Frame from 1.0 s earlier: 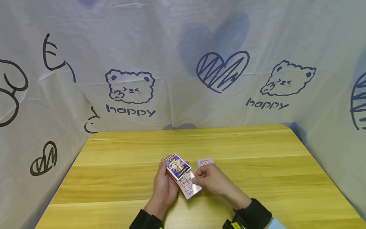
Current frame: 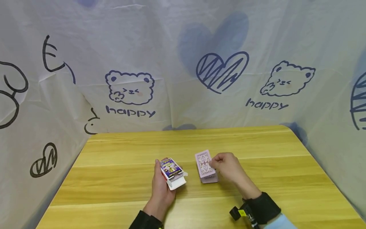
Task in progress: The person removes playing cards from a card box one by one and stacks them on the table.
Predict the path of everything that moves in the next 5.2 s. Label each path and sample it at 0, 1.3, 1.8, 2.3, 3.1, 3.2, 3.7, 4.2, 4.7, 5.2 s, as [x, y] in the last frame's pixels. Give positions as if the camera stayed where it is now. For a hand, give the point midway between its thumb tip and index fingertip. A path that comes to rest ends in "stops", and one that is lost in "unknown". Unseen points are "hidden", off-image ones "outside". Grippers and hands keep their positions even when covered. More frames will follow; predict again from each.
purple playing card box: [172, 170] [174, 171] [178, 171] [180, 170] [180, 169] [180, 169] [181, 169] [179, 169] stops
pink-backed playing card: [205, 163] [207, 171] [204, 167] stops
left hand: [161, 157] [164, 156] [167, 157] [168, 156] [170, 155] [171, 155] [172, 156] [170, 155] [169, 156] [166, 155]
right hand: [208, 161] [211, 167] [202, 166] [196, 167] [190, 175] [190, 175] [191, 174] [191, 174] [191, 175] [191, 178]

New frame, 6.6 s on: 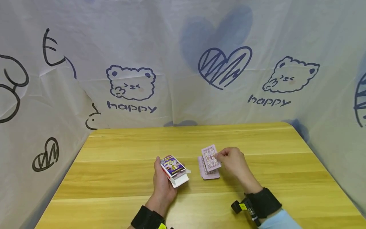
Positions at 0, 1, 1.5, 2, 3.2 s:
pink-backed playing card: [211, 158] [208, 164] [208, 165] [208, 166] [207, 160]
right hand: [214, 155] [210, 162] [212, 163] [213, 164] [189, 174]

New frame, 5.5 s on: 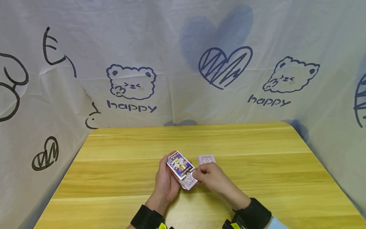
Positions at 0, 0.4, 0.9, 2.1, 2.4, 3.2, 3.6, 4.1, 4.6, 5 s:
pink-backed playing card: [189, 180] [190, 182] [192, 178] [210, 161] [210, 163] [209, 166] [208, 161] stops
right hand: [193, 174] [193, 174] [196, 173] [212, 158] [211, 160] [213, 162] [199, 163] [192, 172] stops

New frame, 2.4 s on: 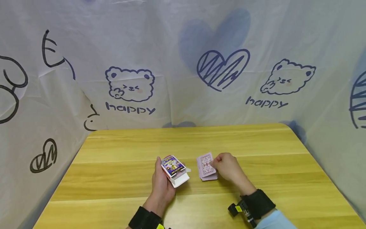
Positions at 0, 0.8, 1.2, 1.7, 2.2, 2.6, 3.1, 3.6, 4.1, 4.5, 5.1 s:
purple playing card box: [174, 168] [174, 168] [178, 167] [180, 166] [181, 166] [180, 165] [178, 165] [177, 165] [176, 166] [177, 165] [172, 167]
pink-backed playing card: hidden hidden hidden hidden hidden [188, 178] [187, 177] [190, 181] [190, 183] [190, 183] [205, 162]
right hand: [210, 161] [211, 163] [197, 165] [190, 174] [191, 173] [191, 173] [192, 172] [192, 173] [193, 176] [194, 176] [208, 159]

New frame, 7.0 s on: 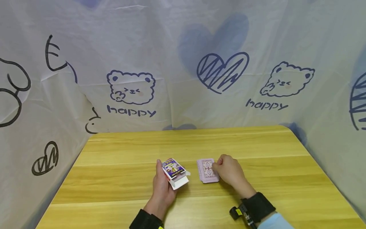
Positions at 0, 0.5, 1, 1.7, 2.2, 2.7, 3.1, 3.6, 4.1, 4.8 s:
purple playing card box: [174, 170] [181, 171] [183, 168] [185, 167] [183, 167] [184, 167] [182, 167] [182, 167] [180, 167] [174, 167]
pink-backed playing card: hidden hidden hidden hidden hidden hidden [191, 176] [193, 178] [193, 182] [200, 175]
left hand: [164, 157] [170, 156] [171, 155] [172, 155] [171, 155] [171, 155] [170, 155] [170, 155] [168, 154] [162, 155]
right hand: [213, 163] [197, 169] [190, 179] [193, 175] [192, 173] [193, 173] [194, 173] [193, 171] [197, 175] [205, 170]

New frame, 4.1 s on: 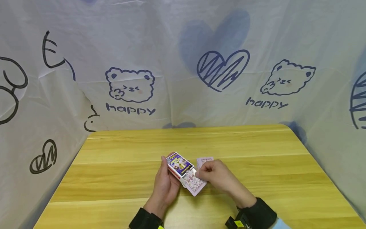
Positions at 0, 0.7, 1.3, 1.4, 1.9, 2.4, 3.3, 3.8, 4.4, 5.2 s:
pink-backed playing card: [193, 182] [200, 175] [208, 166] [207, 166] [208, 169] [205, 163] stops
pink-backed playing card: hidden hidden hidden hidden hidden hidden hidden hidden [193, 173] [189, 180]
right hand: [196, 174] [205, 169] [211, 162] [210, 163] [212, 165] [201, 165] [192, 173] [194, 172] [193, 169] [192, 174]

